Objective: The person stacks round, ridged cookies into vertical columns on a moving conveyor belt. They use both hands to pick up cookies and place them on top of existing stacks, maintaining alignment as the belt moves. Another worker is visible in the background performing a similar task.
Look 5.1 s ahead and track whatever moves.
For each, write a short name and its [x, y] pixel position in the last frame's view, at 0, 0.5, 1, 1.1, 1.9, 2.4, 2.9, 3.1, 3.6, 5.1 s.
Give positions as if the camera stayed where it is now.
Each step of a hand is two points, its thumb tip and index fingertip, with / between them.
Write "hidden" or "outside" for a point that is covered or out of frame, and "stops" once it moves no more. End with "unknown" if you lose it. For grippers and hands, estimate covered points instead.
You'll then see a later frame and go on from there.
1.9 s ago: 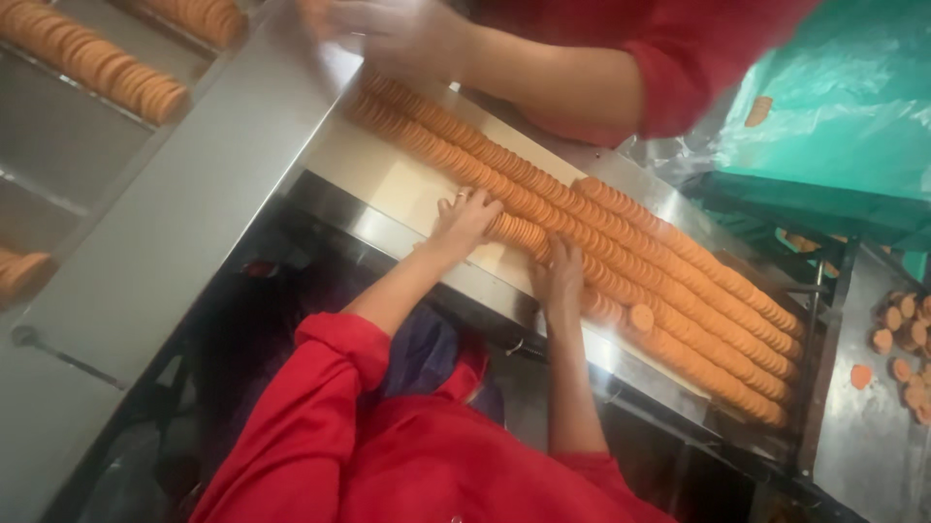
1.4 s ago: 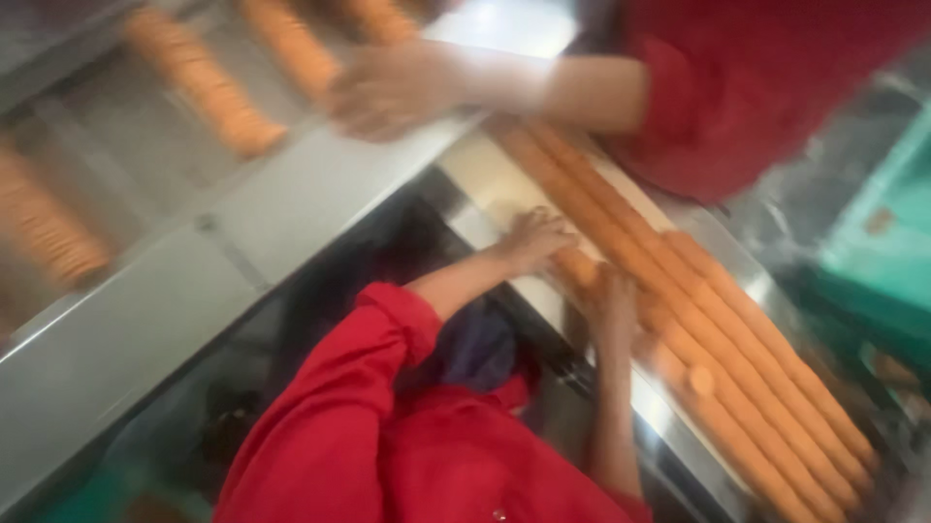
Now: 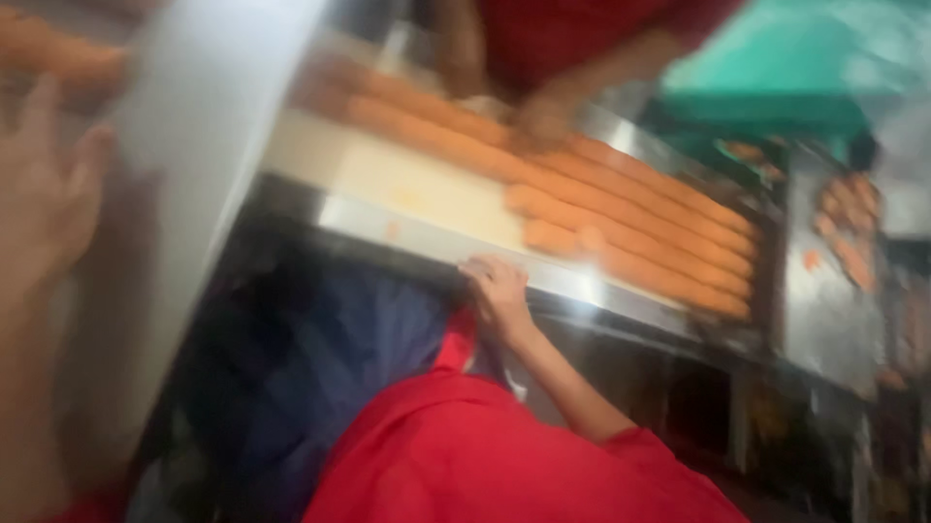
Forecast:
stack of round orange cookies: [575, 247] [575, 247] [546, 252] [533, 259] [130, 84] outside hidden hidden hidden hidden
left hand: [135, 141]/[75, 86] [499, 264]/[521, 229] [508, 261]/[523, 214] [494, 262]/[506, 224] [86, 79]/[51, 40] [38, 265]/[25, 221] outside outside outside outside
right hand: [475, 288]/[464, 269] [636, 293]/[674, 270] [573, 290]/[588, 257] [554, 293]/[568, 259] [221, 167]/[197, 92] [80, 237]/[12, 184] outside outside outside outside

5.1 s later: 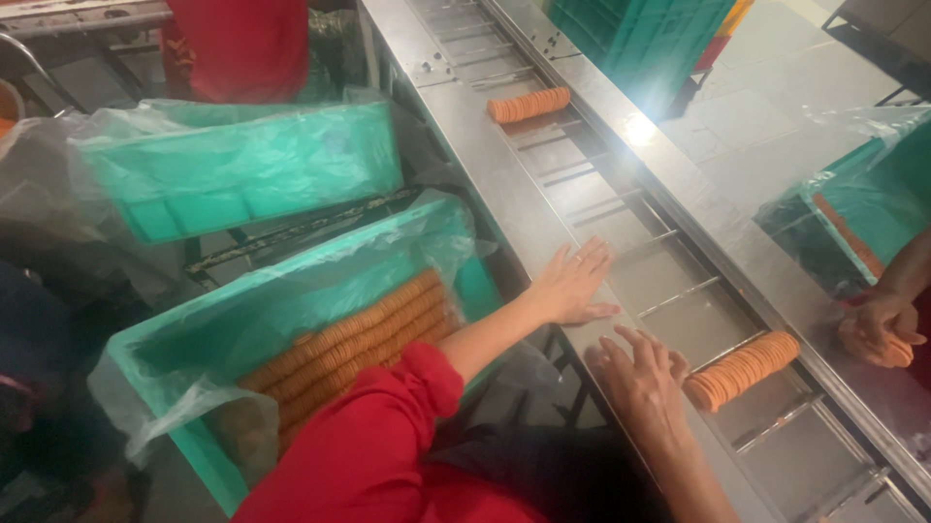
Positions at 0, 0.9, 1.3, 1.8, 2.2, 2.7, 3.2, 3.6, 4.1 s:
left hand: [616, 312]/[607, 254] [687, 421]/[700, 386] outside outside outside outside outside outside outside
right hand: [605, 365]/[604, 340] [829, 503]/[839, 498] outside outside outside outside outside outside outside

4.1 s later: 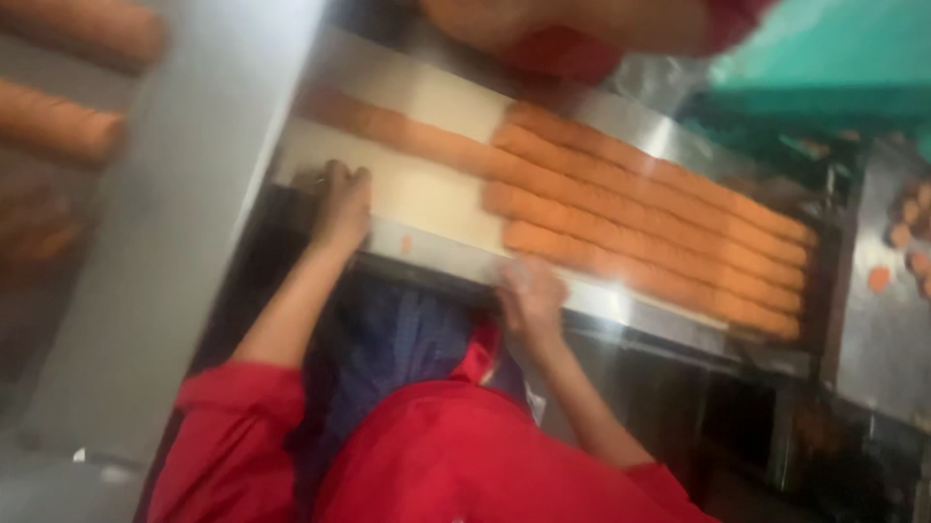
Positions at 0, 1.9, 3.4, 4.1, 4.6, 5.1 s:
stack of round orange cookies: [564, 251] outside hidden hidden hidden hidden
stack of round orange cookies: hidden [476, 232] [482, 228] [316, 142] [35, 127] [97, 105]
right hand: [503, 292]/[506, 266] [130, 152]/[69, 84] [522, 253]/[529, 220] [384, 162]/[380, 119] [144, 162]/[105, 82] [557, 272]/[589, 240]

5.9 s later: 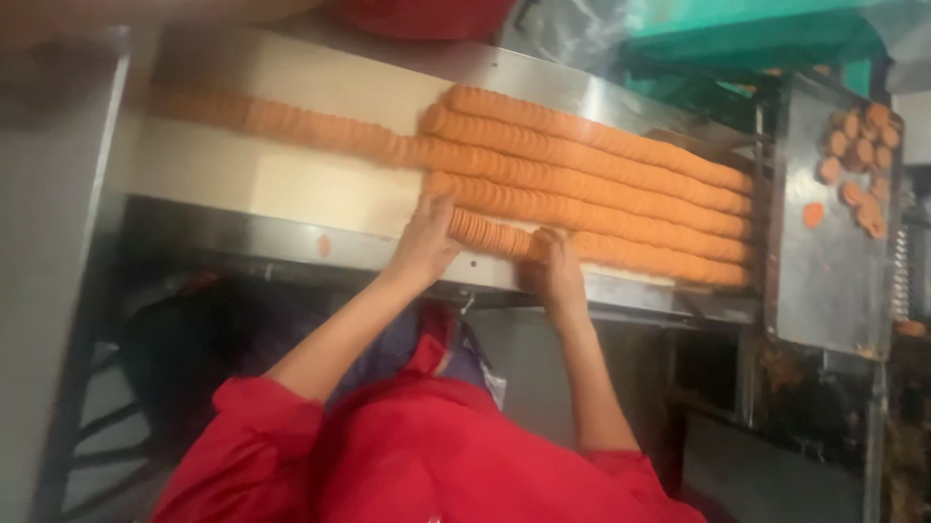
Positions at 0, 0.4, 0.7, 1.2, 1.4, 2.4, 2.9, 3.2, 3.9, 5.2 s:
stack of round orange cookies: [493, 237] [463, 247] [451, 253] [417, 222] [336, 158] outside hidden hidden hidden hidden
stack of round orange cookies: hidden hidden hidden hidden hidden [462, 211] [462, 211] [439, 218] [279, 171] hidden
left hand: [457, 245]/[452, 192] [441, 255]/[443, 222] [427, 247]/[434, 223] [393, 194]/[405, 171] [328, 160]/[334, 127] [173, 140]/[163, 126] [387, 228]/[384, 176] [396, 220]/[384, 167] [277, 146]/[270, 117] [386, 230]/[382, 187]
right hand: [530, 263]/[541, 231] [471, 266]/[496, 226] [456, 270]/[464, 234] [443, 244]/[449, 203] [347, 173]/[351, 129] [385, 262]/[385, 232] [519, 235]/[545, 209] [477, 242]/[490, 208] [357, 172]/[361, 127] [609, 280]/[649, 249]

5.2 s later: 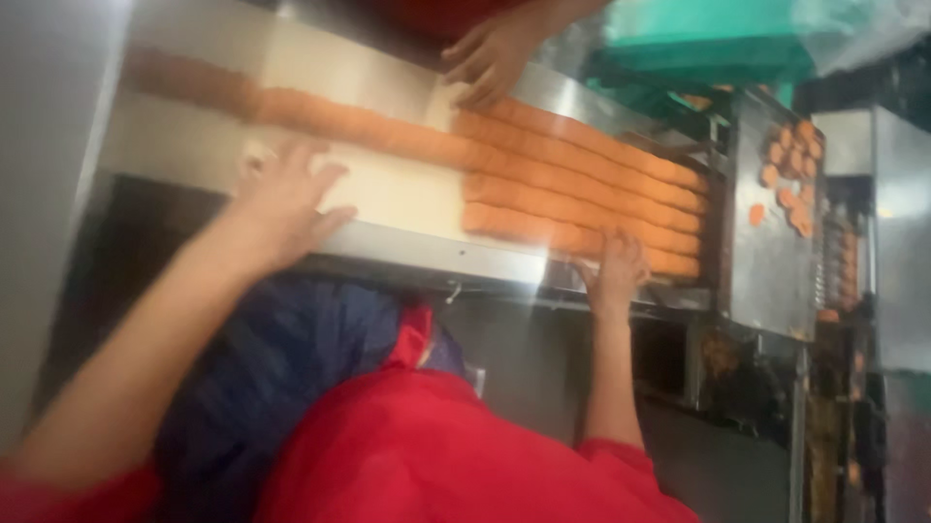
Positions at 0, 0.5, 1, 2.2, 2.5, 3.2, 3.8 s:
stack of round orange cookies: [527, 230] [505, 224] [424, 235] outside hidden hidden hidden
stack of round orange cookies: hidden hidden [462, 225] [462, 225] [462, 225] [427, 225] [209, 200]
left hand: [343, 217]/[336, 173] [463, 246]/[451, 190] [383, 225]/[389, 200] [279, 197]/[272, 162] [364, 207]/[366, 199] [379, 227]/[380, 191] [219, 131]/[216, 97]
right hand: [570, 259]/[605, 226] [555, 247]/[562, 218] [457, 252]/[456, 219] [291, 237]/[301, 178] [442, 240]/[462, 203] [478, 237]/[475, 206] [318, 170]/[324, 127]

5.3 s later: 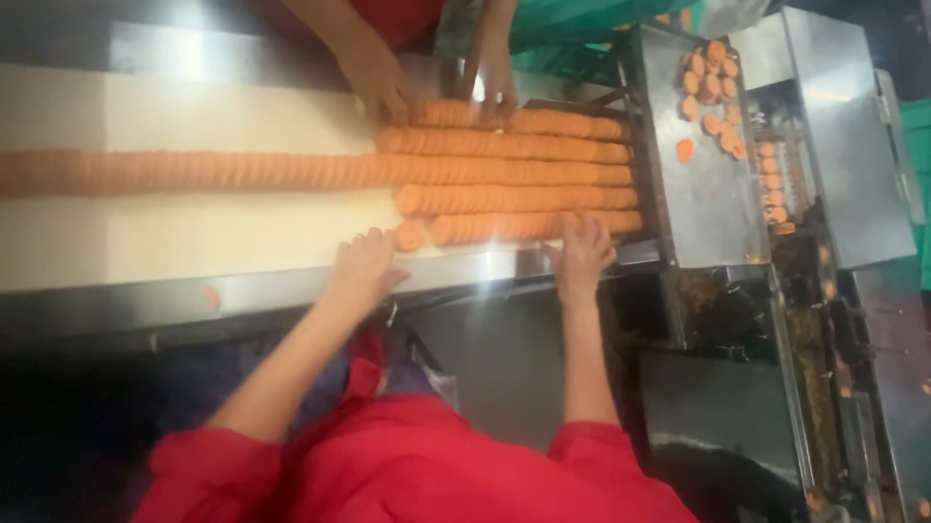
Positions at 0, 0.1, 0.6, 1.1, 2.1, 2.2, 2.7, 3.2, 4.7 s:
stack of round orange cookies: [498, 228] [493, 225] [465, 234] [350, 275] outside outside hidden hidden hidden
stack of round orange cookies: hidden hidden hidden [447, 238] [447, 238] [447, 238] [447, 238] [385, 248] outside
left hand: [404, 278]/[391, 244] [428, 272]/[419, 230] [417, 255]/[408, 214] [301, 287]/[307, 270] outside outside [270, 267]/[257, 224] [348, 264]/[335, 218] outside
right hand: [543, 249]/[562, 219] [543, 244]/[559, 215] [517, 250]/[514, 219] [370, 303]/[371, 265] outside [124, 397]/[68, 374] [489, 245]/[516, 211] [436, 257]/[431, 233] [136, 417]/[89, 433]

